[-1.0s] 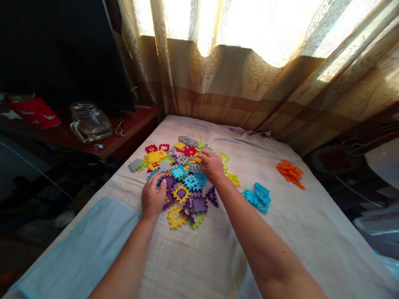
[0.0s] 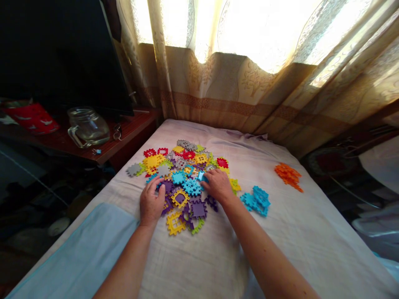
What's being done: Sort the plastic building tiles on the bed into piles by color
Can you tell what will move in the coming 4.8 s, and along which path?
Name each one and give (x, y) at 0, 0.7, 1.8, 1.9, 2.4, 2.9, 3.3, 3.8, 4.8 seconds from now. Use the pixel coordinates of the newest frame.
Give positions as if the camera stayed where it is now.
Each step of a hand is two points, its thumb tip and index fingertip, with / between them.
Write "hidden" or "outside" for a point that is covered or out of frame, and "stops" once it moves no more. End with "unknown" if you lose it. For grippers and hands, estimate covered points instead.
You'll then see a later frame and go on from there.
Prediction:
blue open-frame tile: (201, 175) (201, 175) (259, 192) hidden hidden hidden hidden hidden hidden
blue square tile: (192, 188) (192, 188) (192, 188) (192, 188) (192, 188) (189, 186) (195, 185) (255, 190) hidden
right hand: (201, 183)/(205, 180) (201, 181)/(202, 181) (257, 190)/(254, 186) (244, 190)/(242, 183) (223, 180)/(223, 174) (191, 192)/(186, 180) (197, 190)/(195, 178) (254, 189)/(255, 185) (191, 195)/(190, 186)

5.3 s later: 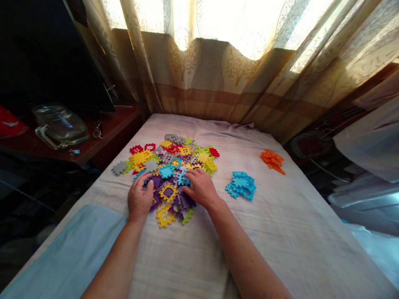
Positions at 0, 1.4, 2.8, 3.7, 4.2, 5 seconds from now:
blue window tile: (183, 178) (240, 181) hidden hidden hidden hidden
blue open-frame tile: hidden (188, 177) (220, 171) hidden hidden hidden
blue cut-out tile: (176, 163) (176, 163) (176, 163) (176, 163) (174, 164) (248, 179)
right hand: (183, 187)/(182, 177) (198, 180)/(197, 181) (220, 177)/(218, 178) (199, 174)/(197, 175) (176, 171)/(176, 166) (244, 177)/(246, 175)

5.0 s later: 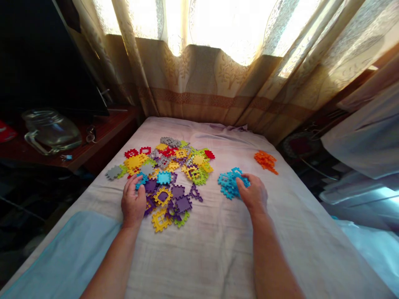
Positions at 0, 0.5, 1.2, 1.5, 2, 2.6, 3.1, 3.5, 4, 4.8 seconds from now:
solid blue square tile: (163, 178) (163, 178) (168, 176) (179, 170) (244, 181) (242, 182) (239, 182) (239, 182) (239, 182) hidden
blue window tile: (142, 179) (144, 179) (146, 180) (146, 180) (146, 180) (146, 180) (144, 181) (143, 180) (166, 167) hidden
left hand: (141, 185)/(142, 177) (137, 185)/(140, 177) (137, 185)/(140, 177) (138, 185)/(140, 177) (138, 185)/(140, 177) (133, 185)/(132, 177) (131, 185)/(130, 176) (131, 184)/(130, 176) (132, 184)/(131, 176) (136, 182)/(131, 175)
right hand: (239, 179)/(241, 176) (245, 180)/(246, 177) (171, 183)/(170, 176) (177, 175)/(176, 175) (251, 180)/(247, 179) (224, 177)/(220, 175) (145, 191)/(150, 182) (146, 187)/(149, 182) (170, 166)/(173, 172) (220, 187)/(233, 173)

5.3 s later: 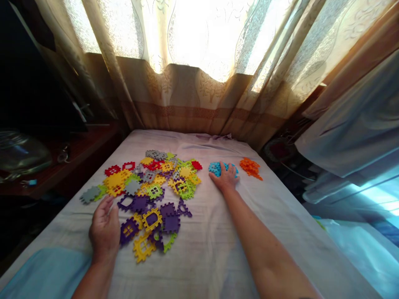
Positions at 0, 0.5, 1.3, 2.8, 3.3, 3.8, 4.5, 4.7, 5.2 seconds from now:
pile of blue tiles: (223, 170) (222, 159) (223, 158) (226, 160) stops
solid red square tile: (196, 165) (196, 165) (196, 165) (196, 165) (191, 183) (191, 184) (216, 184) (221, 188) (221, 187)
left hand: (117, 204)/(111, 197) (119, 203)/(112, 198) (118, 204)/(113, 199) (180, 228)/(175, 194) (172, 217)/(168, 198) (169, 210)/(170, 199) (146, 204)/(149, 197) (154, 183)/(149, 174) (171, 191)/(167, 181)
right hand: (211, 172)/(221, 163) (216, 159)/(223, 154) (217, 162)/(220, 156) (200, 182)/(196, 179) (195, 187)/(194, 180) (190, 189)/(192, 184) (222, 179)/(219, 182) (228, 180)/(226, 179) (228, 180)/(226, 179)

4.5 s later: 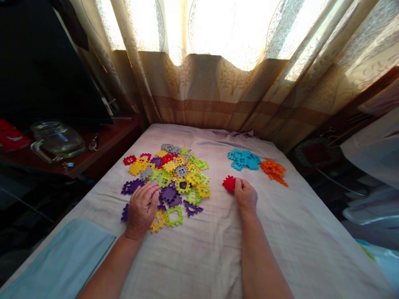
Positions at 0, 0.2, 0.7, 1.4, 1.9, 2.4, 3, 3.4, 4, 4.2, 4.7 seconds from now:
red open-frame tile: hidden hidden hidden hidden hidden (190, 166) (187, 166) (187, 168) (235, 184) stops
red window tile: (130, 159) (130, 159) (130, 159) (130, 159) (130, 159) (130, 159) (130, 159) (130, 159) (130, 159) (130, 159) (164, 178)
left hand: (157, 194)/(161, 188) (166, 176)/(163, 166) (182, 185)/(179, 175) (159, 158)/(153, 156) (180, 161)/(173, 155) (181, 197)/(184, 192) (173, 209)/(178, 207) (174, 209)/(178, 207) (174, 209)/(178, 207) (172, 207)/(177, 201) (163, 185)/(164, 179)
right hand: (238, 179)/(233, 182) (245, 181)/(242, 180) (244, 181)/(242, 179) (243, 181)/(240, 180) (242, 181)/(240, 180) (239, 179)/(235, 176) (186, 178)/(186, 177) (191, 172)/(190, 170) (242, 182)/(240, 182) (242, 177)/(243, 173) (237, 173)/(235, 172)

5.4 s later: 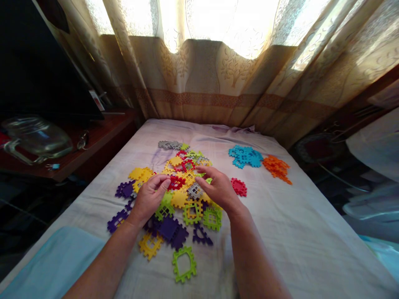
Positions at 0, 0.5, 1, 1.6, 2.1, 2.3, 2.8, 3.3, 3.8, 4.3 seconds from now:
red window tile: (176, 182) (223, 176) (240, 187) stops
red triangular tile: hidden hidden (169, 187) (171, 183) (188, 181) (190, 184) (245, 183) (246, 186) stops
left hand: (169, 180)/(170, 181) (172, 190)/(171, 180) (158, 192)/(154, 195) (171, 187)/(170, 185) (193, 185)/(192, 175) (196, 189)/(195, 175) (140, 178)/(141, 176) (145, 185)/(142, 186) (147, 179)/(148, 180) (148, 179)/(149, 180)
right hand: (198, 178)/(195, 170) (225, 175)/(221, 175) (247, 175)/(249, 174) (239, 173)/(237, 172) (201, 179)/(200, 186) (197, 183)/(197, 190) (251, 179)/(248, 186) (252, 179)/(251, 181) (247, 177)/(245, 178) (243, 176)/(241, 176)

